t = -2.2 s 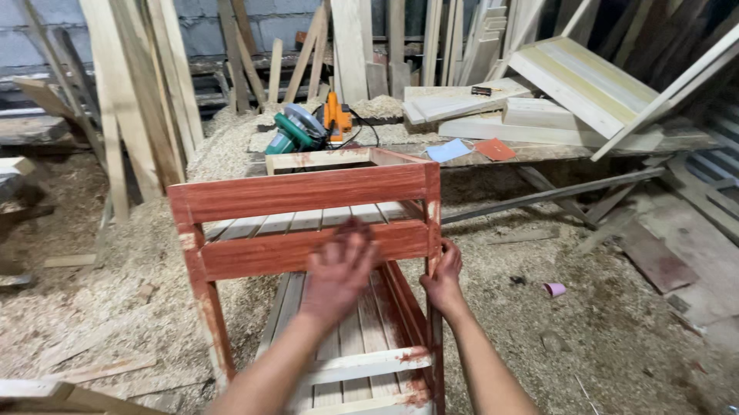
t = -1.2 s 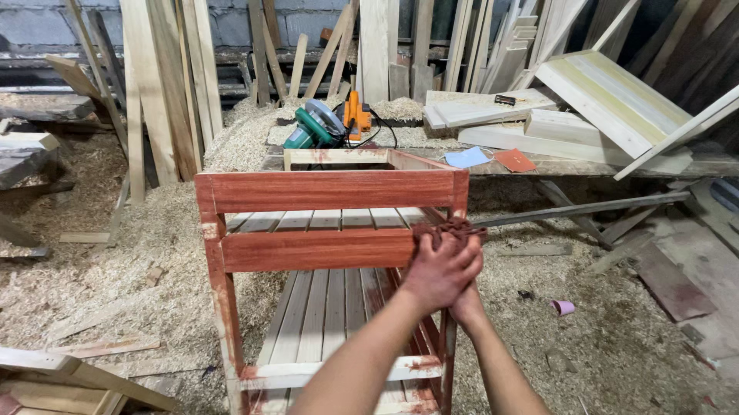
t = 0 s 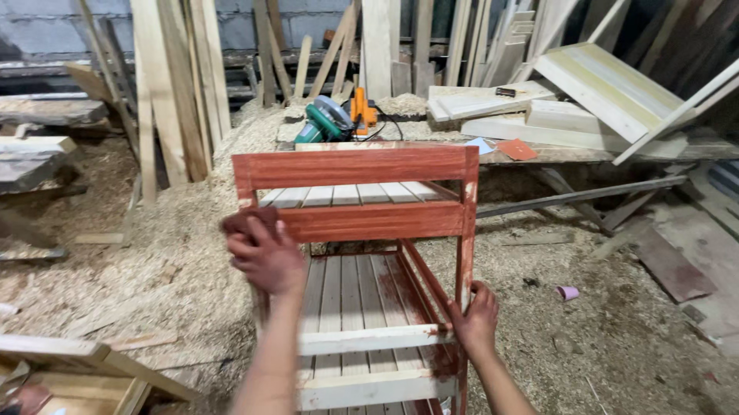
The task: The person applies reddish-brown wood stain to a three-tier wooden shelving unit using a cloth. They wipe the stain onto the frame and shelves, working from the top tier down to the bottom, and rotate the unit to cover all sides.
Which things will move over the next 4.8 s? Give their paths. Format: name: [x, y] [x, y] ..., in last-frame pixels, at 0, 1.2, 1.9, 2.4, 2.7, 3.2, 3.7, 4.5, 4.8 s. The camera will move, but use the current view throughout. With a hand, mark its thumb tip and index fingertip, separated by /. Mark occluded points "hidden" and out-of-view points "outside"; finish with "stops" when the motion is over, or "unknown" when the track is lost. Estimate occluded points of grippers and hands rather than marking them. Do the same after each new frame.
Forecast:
reddish-brown stain-soaked cloth: [251, 224] [315, 264] [430, 232] [509, 326] [404, 333] [430, 325] [330, 336] [287, 318] [281, 334]
left hand: [279, 221]/[244, 214] [317, 246]/[294, 243] [458, 221]/[443, 225] [513, 312]/[503, 295] [413, 317]/[396, 303] [441, 331]/[433, 309] [341, 349]/[335, 319] [301, 316]/[291, 318] [299, 333]/[303, 336]
right hand: [447, 298]/[475, 277] [459, 340]/[471, 315] [469, 332]/[479, 307] [481, 334]/[482, 316] [462, 335]/[467, 319] [466, 332]/[454, 309] [444, 334]/[450, 309] [377, 352]/[385, 308] [372, 358]/[387, 306]

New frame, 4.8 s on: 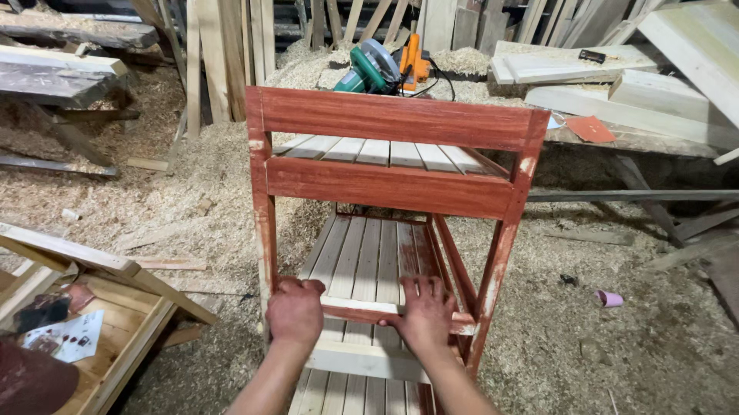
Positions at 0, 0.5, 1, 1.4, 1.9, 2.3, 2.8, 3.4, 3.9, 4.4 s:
reddish-brown stain-soaked cloth: [292, 286] [294, 272] [449, 310] [323, 287] [391, 298] [444, 298] [447, 288] [438, 298] [288, 282] [441, 298]
left hand: [309, 289]/[314, 292] [308, 278]/[308, 281] [467, 324]/[462, 315] [338, 294]/[343, 299] [400, 305]/[411, 303] [458, 314]/[457, 308] [451, 307]/[448, 305] [466, 322]/[457, 304] [308, 293]/[321, 284] [459, 311]/[450, 297]
right hand: [379, 328]/[404, 278] [437, 333]/[474, 322] [474, 349]/[512, 336] [460, 332]/[511, 316] [460, 332]/[511, 311] [462, 333]/[510, 312] [459, 336]/[509, 315] [462, 333]/[510, 317] [460, 331]/[510, 315] [484, 321]/[513, 309]

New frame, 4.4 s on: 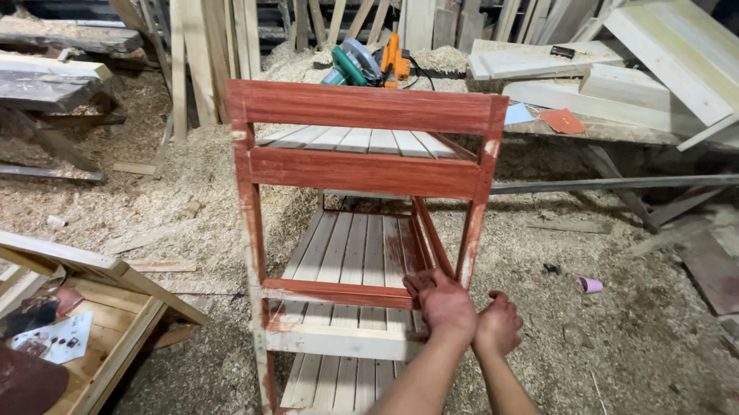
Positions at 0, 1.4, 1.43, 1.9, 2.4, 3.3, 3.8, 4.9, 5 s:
reddish-brown stain-soaked cloth: [425, 285] [419, 296] [417, 298] [275, 273] [418, 292] [436, 234] [322, 280] [247, 218] [245, 217]
left hand: [442, 296]/[434, 284] [443, 302]/[439, 283] [439, 303]/[435, 285] [296, 287]/[289, 275] [430, 276]/[425, 273] [419, 214]/[434, 211] [327, 260]/[322, 231] [278, 229]/[281, 222] [276, 222]/[278, 213]
right hand: [467, 306]/[494, 293] [461, 309]/[488, 296] [458, 311]/[488, 297] [445, 313]/[489, 301] [449, 316]/[491, 299] [444, 321]/[487, 302] [444, 313]/[485, 302] [352, 295]/[364, 310] [350, 302]/[363, 310]

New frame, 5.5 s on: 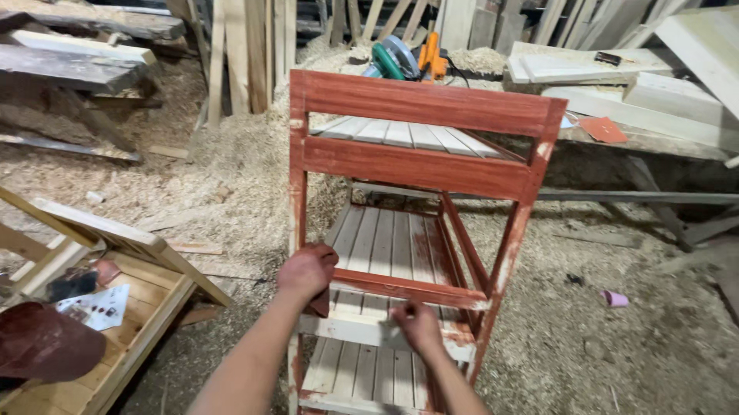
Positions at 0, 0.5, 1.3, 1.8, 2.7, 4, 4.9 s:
reddish-brown stain-soaked cloth: [320, 279] [421, 287] [386, 276] [383, 279] [326, 271] [402, 281] [319, 340]
left hand: [334, 260]/[338, 256] [434, 276]/[436, 263] [399, 275]/[398, 272] [401, 273]/[392, 257] [340, 260]/[340, 258] [413, 278]/[412, 271] [300, 337]/[312, 331]
right hand: [392, 303]/[399, 307] [473, 317]/[506, 314] [470, 315]/[508, 318] [467, 318]/[504, 317] [465, 314]/[502, 315] [469, 316]/[502, 318] [475, 318]/[502, 325]

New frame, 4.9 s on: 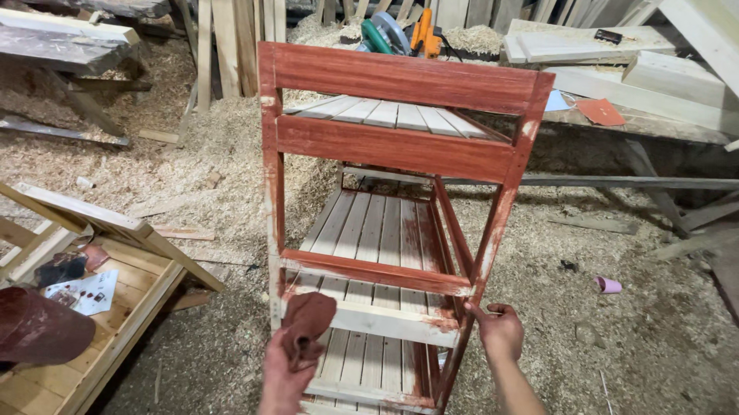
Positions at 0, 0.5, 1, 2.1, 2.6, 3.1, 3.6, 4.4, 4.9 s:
reddish-brown stain-soaked cloth: [306, 325] [296, 294] [292, 280] [392, 293] [357, 286] [330, 284] [343, 288] [324, 282] [436, 292]
left hand: [286, 322]/[299, 316] [280, 278]/[296, 266] [282, 268]/[258, 256] [385, 309]/[372, 270] [338, 266]/[315, 276] [304, 261]/[281, 260] [334, 271]/[309, 265] [325, 298]/[349, 282] [445, 319]/[451, 309]
right hand: [463, 304]/[491, 310] [471, 293]/[492, 297] [467, 296]/[486, 300] [467, 294]/[483, 300] [467, 290]/[485, 297] [466, 287]/[480, 293] [462, 289]/[482, 294] [462, 302]/[482, 308] [460, 309]/[478, 316]

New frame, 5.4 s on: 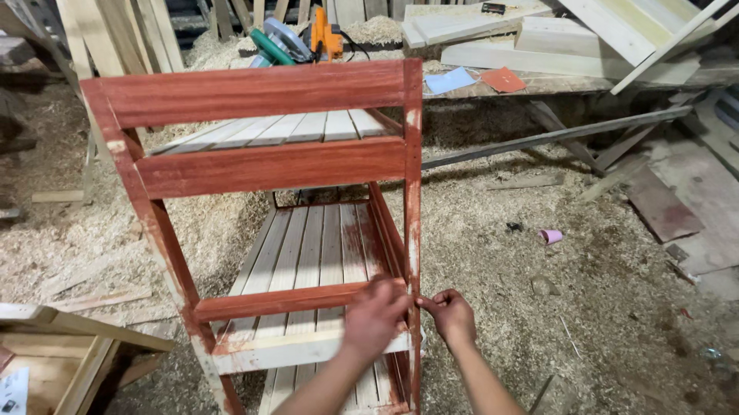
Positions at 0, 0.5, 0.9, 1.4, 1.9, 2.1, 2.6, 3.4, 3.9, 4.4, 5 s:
reddish-brown stain-soaked cloth: [381, 292] [351, 297] [229, 320] [122, 364] [274, 315] [361, 302] [456, 343] [298, 338] [307, 368] [238, 340] [387, 309]
left hand: [394, 317]/[400, 303] [367, 318]/[366, 301] [256, 336]/[224, 318] [68, 368]/[97, 351] [281, 307]/[266, 297] [381, 293]/[367, 282] [455, 330]/[452, 308] [286, 334]/[272, 309] [285, 369]/[297, 341] [260, 349]/[252, 322] [407, 332]/[410, 313]
right hand: [416, 298]/[434, 303] [421, 296]/[443, 303] [421, 292]/[442, 304] [424, 287]/[443, 302] [422, 294]/[437, 307] [440, 295]/[445, 305] [464, 303]/[455, 299] [416, 286]/[430, 286] [414, 288]/[429, 292] [416, 316]/[436, 313] [422, 300]/[438, 303]

